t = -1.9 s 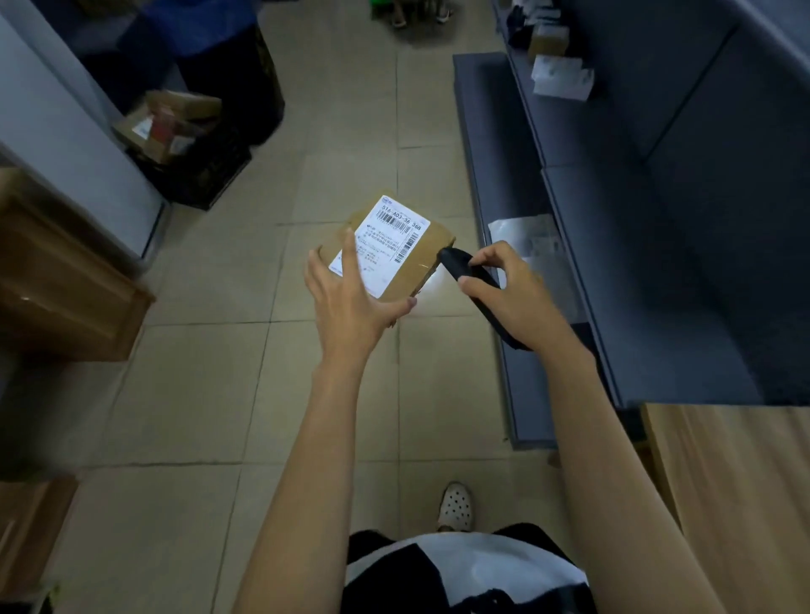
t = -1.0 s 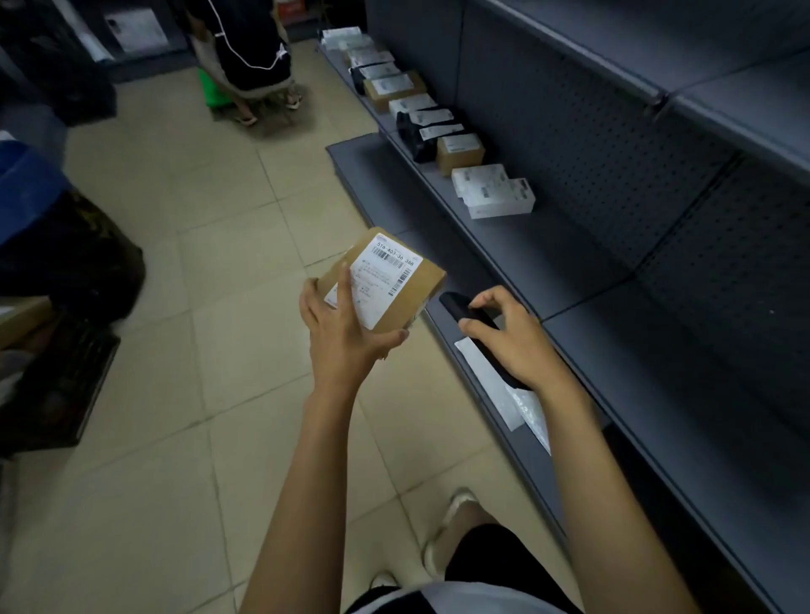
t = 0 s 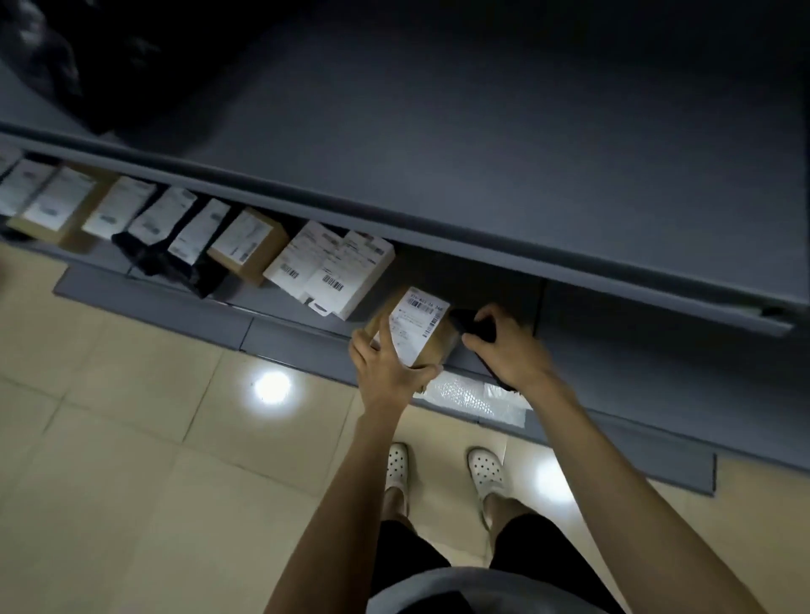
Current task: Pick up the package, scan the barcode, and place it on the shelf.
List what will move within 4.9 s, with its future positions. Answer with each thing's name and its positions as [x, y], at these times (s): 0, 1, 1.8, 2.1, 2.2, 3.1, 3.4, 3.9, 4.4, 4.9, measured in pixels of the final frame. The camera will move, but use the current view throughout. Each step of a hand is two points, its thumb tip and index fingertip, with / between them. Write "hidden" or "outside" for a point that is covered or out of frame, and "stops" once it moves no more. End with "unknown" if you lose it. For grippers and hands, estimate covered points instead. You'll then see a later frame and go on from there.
brown cardboard box with label: [414, 327] [409, 282] [400, 271] stops
black handheld barcode scanner: [483, 339] [471, 361] outside outside outside outside hidden hidden hidden outside
left hand: [440, 370]/[385, 317] [437, 343]/[407, 293] outside outside outside outside outside outside outside outside
right hand: [463, 335]/[476, 319] [460, 350]/[480, 342] outside outside outside unknown

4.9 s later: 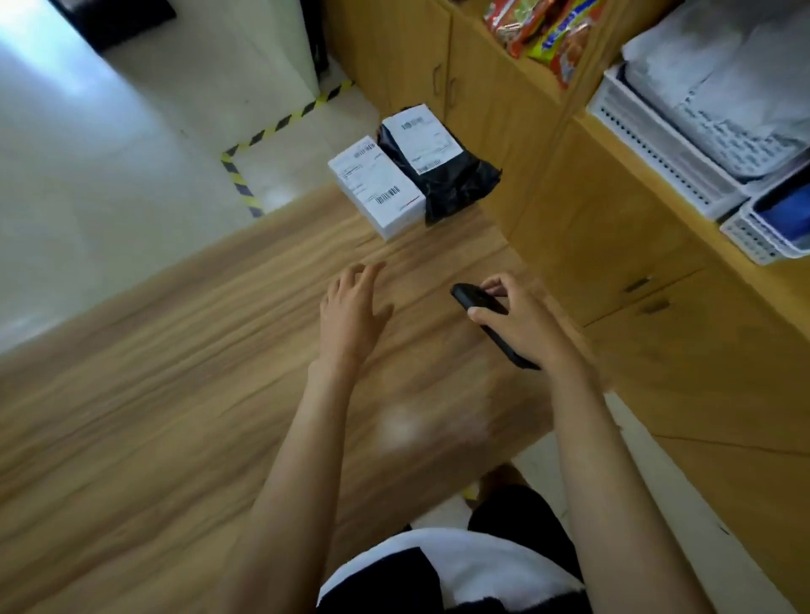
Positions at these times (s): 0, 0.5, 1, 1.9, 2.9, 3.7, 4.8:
white box with label: [376, 186] [362, 177] [349, 234] [298, 169] [388, 155] outside outside
black handheld barcode scanner: [492, 323] [485, 225] [466, 233] [472, 239] [647, 184] outside outside
left hand: [388, 308]/[379, 262] [416, 180]/[385, 160] [396, 257]/[365, 230] [328, 255]/[256, 159] [460, 248]/[395, 145] outside unknown
right hand: [470, 307]/[481, 290] [466, 216]/[467, 195] [444, 226]/[447, 208] [431, 227]/[446, 199] [619, 170]/[616, 138] outside outside

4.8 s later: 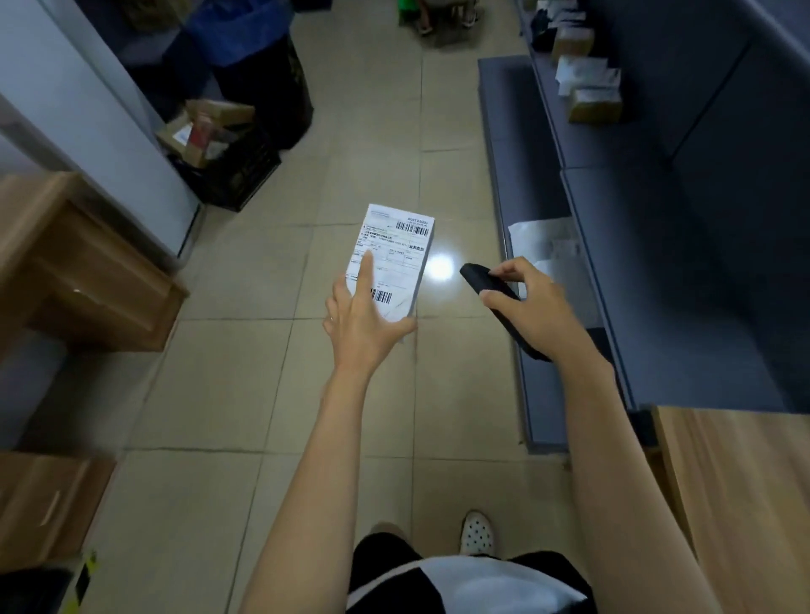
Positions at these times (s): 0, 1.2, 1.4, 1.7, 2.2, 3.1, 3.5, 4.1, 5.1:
white box with label: [391, 261] outside outside outside outside outside outside hidden hidden
black handheld barcode scanner: [502, 308] outside outside outside outside outside outside [366, 135] outside
left hand: [411, 319]/[363, 250] outside outside outside outside outside outside [533, 91]/[569, 54] unknown
right hand: [484, 291]/[491, 272] outside outside outside outside outside outside [394, 110]/[390, 116] unknown

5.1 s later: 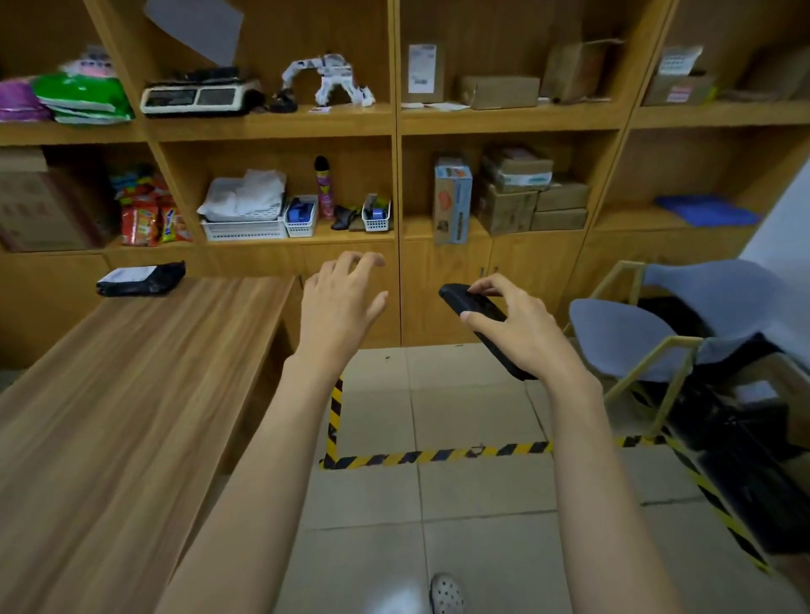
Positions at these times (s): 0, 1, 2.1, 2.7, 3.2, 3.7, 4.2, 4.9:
black plastic mailer with label: [140, 279] [140, 279] [146, 279] [152, 304] [128, 289] [82, 253] [34, 192] [52, 187]
black handheld barcode scanner: [485, 325] [277, 197] [175, 224] [176, 229] [170, 223] [179, 189] [171, 163] [181, 160]
left hand: [384, 291]/[379, 264] [221, 210]/[212, 196] [161, 257]/[133, 259] [175, 280]/[130, 289] [164, 280]/[112, 263] [128, 262]/[81, 219] [84, 216]/[47, 157] [98, 213]/[61, 155]
right hand: [463, 311]/[470, 288] [261, 193]/[263, 186] [165, 224]/[162, 223] [168, 229]/[162, 230] [160, 222]/[152, 223] [161, 178]/[149, 184] [149, 147]/[142, 150] [160, 146]/[153, 147]

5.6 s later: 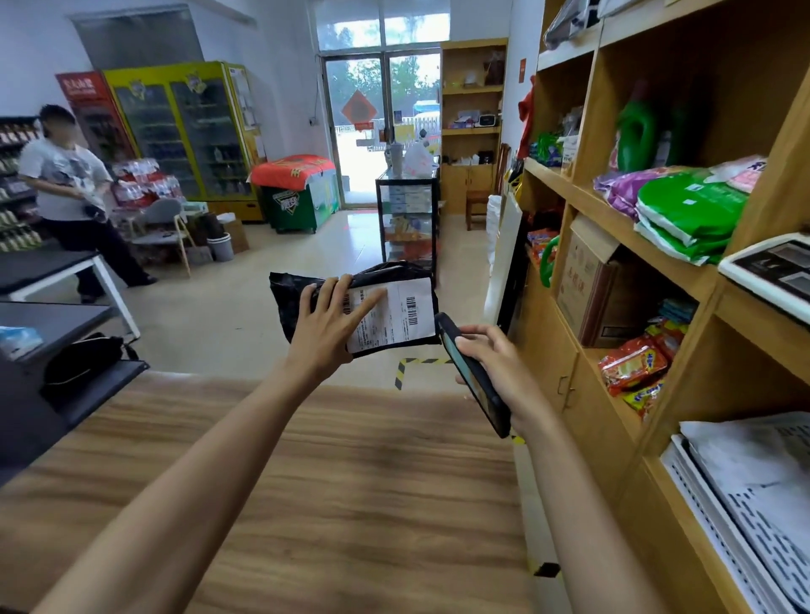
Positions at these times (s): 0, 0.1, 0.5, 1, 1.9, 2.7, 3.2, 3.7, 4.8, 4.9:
black plastic mailer with label: [367, 311] [366, 320] [330, 442] outside hidden outside outside outside outside outside
black handheld barcode scanner: [473, 375] [477, 374] [443, 436] [281, 609] outside outside outside outside outside outside
left hand: [347, 363]/[370, 292] [355, 373]/[369, 302] [344, 484]/[325, 410] outside unknown
right hand: [458, 340]/[457, 334] [461, 343]/[460, 335] [416, 413]/[414, 401] outside/[231, 568] outside outside outside outside outside outside

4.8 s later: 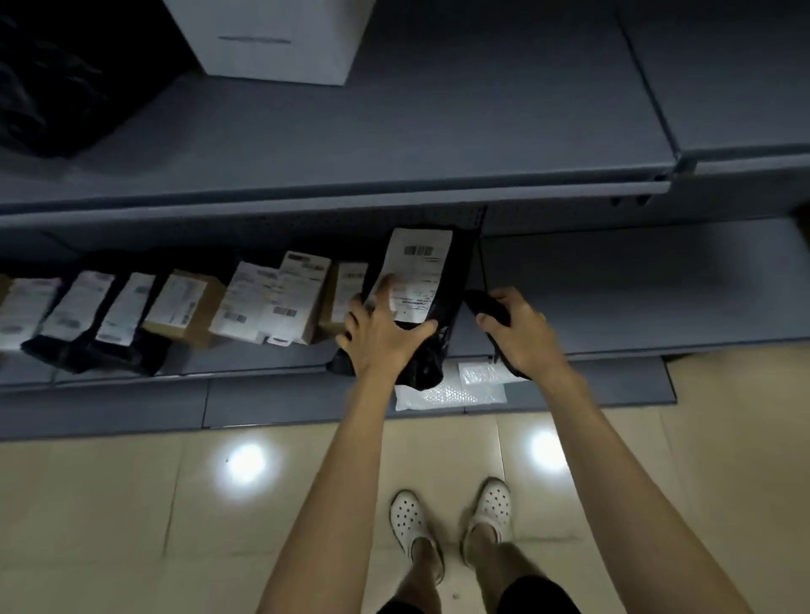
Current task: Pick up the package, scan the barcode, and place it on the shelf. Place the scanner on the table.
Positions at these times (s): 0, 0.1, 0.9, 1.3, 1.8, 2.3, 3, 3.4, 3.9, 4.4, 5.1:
black plastic mailer with label: [413, 300] [428, 298] [433, 282] [429, 289] [429, 289] [429, 289] hidden hidden hidden hidden hidden
black handheld barcode scanner: [495, 325] [499, 319] [495, 312] [526, 350] outside hidden hidden hidden outside outside outside
left hand: [434, 321]/[384, 277] [453, 315]/[407, 274] [455, 309]/[434, 271] [454, 337]/[456, 295] [655, 420]/[694, 362] outside outside outside outside outside outside
right hand: [480, 315]/[490, 297] [487, 310]/[499, 293] [488, 309]/[497, 289] [508, 341]/[524, 310] outside unknown

